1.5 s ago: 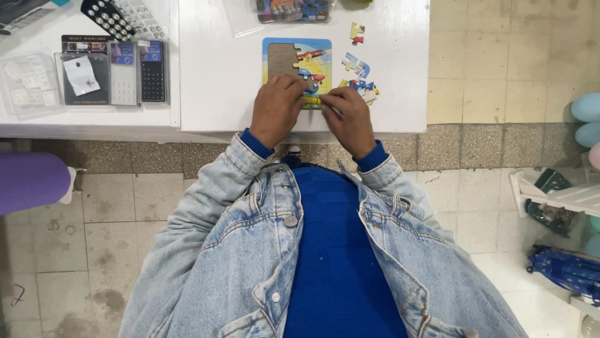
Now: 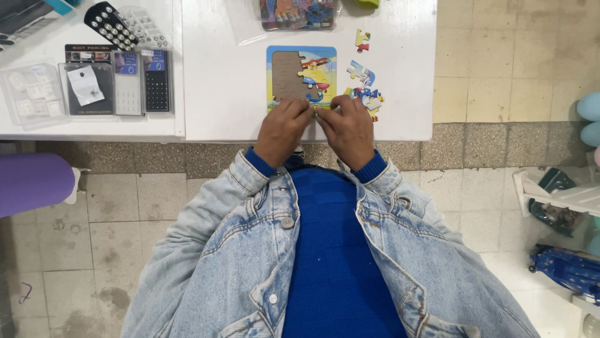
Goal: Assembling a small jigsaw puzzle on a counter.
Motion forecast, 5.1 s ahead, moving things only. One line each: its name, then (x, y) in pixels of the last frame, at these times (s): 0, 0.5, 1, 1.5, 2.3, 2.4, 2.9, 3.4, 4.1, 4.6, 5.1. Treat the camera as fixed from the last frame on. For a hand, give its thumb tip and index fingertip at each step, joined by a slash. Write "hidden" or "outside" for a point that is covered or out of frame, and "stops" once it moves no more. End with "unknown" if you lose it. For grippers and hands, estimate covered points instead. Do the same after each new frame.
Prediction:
yellow, blue and red jigsaw piece: (349, 93) (349, 93) (349, 93) (349, 93) (354, 87) (352, 87) (352, 99) (353, 99) (302, 102) stops
left hand: (310, 115)/(312, 110) (312, 118)/(315, 106) (314, 105)/(317, 99) (312, 104)/(322, 86) (314, 113)/(319, 104) (313, 113)/(319, 104) (312, 116)/(319, 107) (301, 111)/(308, 102) (295, 102)/(294, 95) (284, 99)/(288, 92) (289, 106)/(299, 96)
right hand: (319, 116)/(320, 110) (319, 117)/(319, 98) (320, 121)/(320, 97) (362, 105)/(373, 84) (351, 94)/(362, 85) (352, 95)/(359, 86) (357, 107)/(358, 96) (349, 111)/(355, 93) (324, 97)/(320, 75) (312, 104)/(307, 92) (310, 109)/(306, 103)

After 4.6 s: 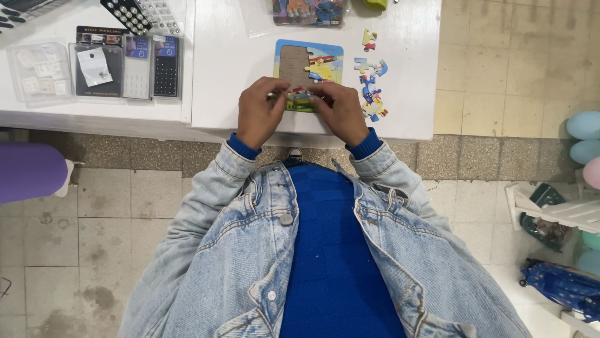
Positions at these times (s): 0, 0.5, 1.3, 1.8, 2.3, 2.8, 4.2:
left hand: (283, 93)/(288, 86) (288, 100)/(298, 90) (289, 97)/(295, 89) (291, 100)/(294, 93) (293, 97)/(297, 90) (294, 95)/(293, 90) (301, 103)/(305, 92)
right hand: (311, 99)/(307, 87) (308, 105)/(306, 98) (314, 107)/(307, 98) (311, 98)/(308, 95) (312, 107)/(307, 99) (310, 108)/(308, 100) (313, 113)/(310, 100)

